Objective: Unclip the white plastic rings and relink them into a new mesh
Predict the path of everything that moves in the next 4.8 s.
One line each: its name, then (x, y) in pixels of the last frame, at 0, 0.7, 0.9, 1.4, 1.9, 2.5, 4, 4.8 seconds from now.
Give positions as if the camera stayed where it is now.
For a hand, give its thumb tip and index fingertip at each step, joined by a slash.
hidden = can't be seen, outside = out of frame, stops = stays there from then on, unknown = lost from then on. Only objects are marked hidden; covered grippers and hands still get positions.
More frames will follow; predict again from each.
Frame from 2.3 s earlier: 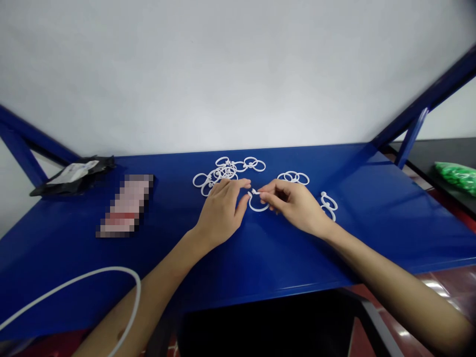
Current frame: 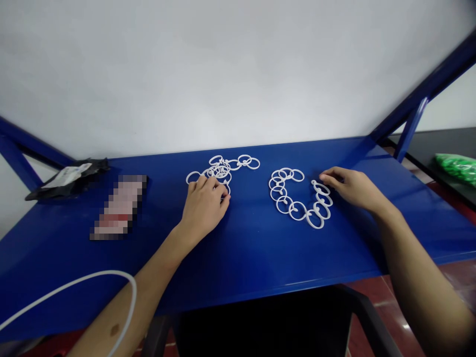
white plastic ring: hidden (228, 180) (242, 186) (246, 188) (248, 203) (250, 206) (317, 180) (315, 180)
left hand: (227, 194)/(226, 196) (232, 188)/(234, 191) (243, 196)/(246, 198) (248, 202)/(253, 201) (246, 197)/(249, 196) (250, 201)/(251, 205) (227, 193)/(231, 187) (238, 197)/(251, 194)
right hand: (320, 176)/(320, 180) (320, 171)/(317, 172) (294, 179)/(291, 180) (253, 189)/(255, 195) (252, 201)/(254, 204) (261, 205)/(257, 212) (317, 168)/(314, 169) (259, 191)/(255, 187)

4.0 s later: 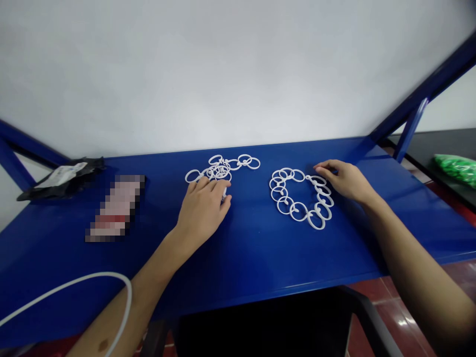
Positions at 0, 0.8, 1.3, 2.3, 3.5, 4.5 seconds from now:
white plastic ring: hidden (255, 199) (251, 204) (308, 175) (308, 174) hidden
white plastic ring: hidden hidden hidden hidden (222, 188) (237, 193)
left hand: (227, 194)/(231, 187) (239, 197)/(252, 195) (245, 197)/(249, 201) (221, 197)/(218, 192) (228, 192)/(226, 190) (237, 193)/(241, 195)
right hand: (317, 168)/(315, 170) (260, 192)/(255, 187) (258, 202)/(252, 203) (305, 170)/(304, 172) (305, 164)/(300, 166) (297, 168)/(287, 165)

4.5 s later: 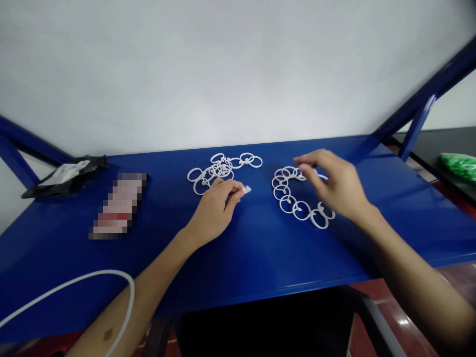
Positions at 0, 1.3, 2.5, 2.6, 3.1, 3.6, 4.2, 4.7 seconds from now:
white plastic ring: (239, 191) (292, 183) (303, 185) (303, 185) (300, 183) stops
left hand: (240, 191)/(244, 194) (233, 185)/(235, 173) (227, 188)/(226, 179) (227, 188)/(226, 179) (227, 186)/(225, 176) (224, 185)/(224, 185) (219, 183)/(223, 182) (216, 173)/(218, 168)
right hand: (301, 167)/(290, 164) (287, 186)/(286, 188) (300, 190)/(298, 192) (300, 190)/(298, 191) (297, 190)/(294, 189) (295, 187)/(291, 187) (299, 186)/(292, 188) (296, 181)/(291, 180)

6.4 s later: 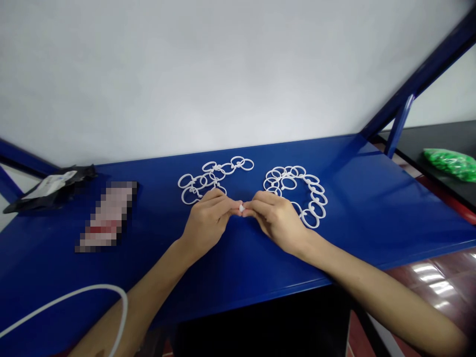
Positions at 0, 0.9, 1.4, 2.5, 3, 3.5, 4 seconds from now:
white plastic ring: (242, 208) (290, 186) (289, 186) (283, 187) stops
white plastic ring: (216, 192) (216, 192) (215, 194) (241, 201) (244, 204) (246, 210) (275, 186)
left hand: (238, 204)/(243, 212) (223, 199)/(217, 197) (220, 197)/(219, 201) (235, 192)/(240, 193) (241, 204)/(241, 199) (240, 205)/(249, 205) (223, 188)/(228, 180)
right hand: (245, 210)/(241, 212) (293, 192)/(289, 195) (295, 190)/(288, 188) (256, 206)/(245, 204) (250, 202)/(250, 196) (250, 208)/(249, 213) (274, 186)/(268, 184)

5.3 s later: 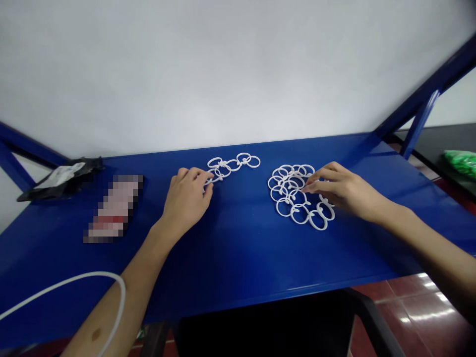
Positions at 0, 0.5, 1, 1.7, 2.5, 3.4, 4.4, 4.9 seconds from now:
white plastic ring: hidden hidden (207, 167) (241, 197) (249, 202) (242, 210) (311, 193) (310, 198)
white plastic ring: (194, 192) (194, 192) (194, 192) (194, 192) (194, 192) (194, 192) (194, 192) (225, 194)
left hand: (212, 184)/(215, 178) (211, 184)/(209, 183) (206, 167)/(207, 170) (242, 191)/(243, 186) (248, 202)/(255, 193) (246, 197)/(252, 197) (232, 191)/(236, 187) (230, 193)/(230, 190)
right hand: (314, 190)/(301, 194) (266, 194)/(254, 194) (250, 215)/(241, 212) (252, 204)/(250, 204) (254, 202)/(251, 207) (267, 197)/(255, 186) (324, 189)/(318, 189) (321, 192)/(315, 193)

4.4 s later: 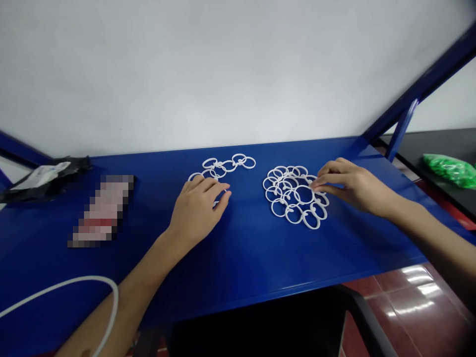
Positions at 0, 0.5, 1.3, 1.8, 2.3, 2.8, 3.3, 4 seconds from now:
white plastic ring: (221, 194) (221, 195) (234, 194) (237, 195) (253, 205) (248, 207) (247, 209) (313, 188)
left hand: (228, 192)/(232, 188) (225, 194)/(226, 190) (231, 194)/(230, 199) (237, 191)/(236, 177) (242, 199)/(245, 205) (242, 201)/(244, 206) (243, 206)/(247, 212) (220, 186)/(222, 174)
right hand: (317, 189)/(311, 190) (314, 192)/(308, 194) (271, 198)/(261, 183) (249, 214)/(238, 207) (256, 197)/(249, 195) (249, 204)/(249, 208) (252, 208)/(247, 210) (310, 181)/(302, 181)

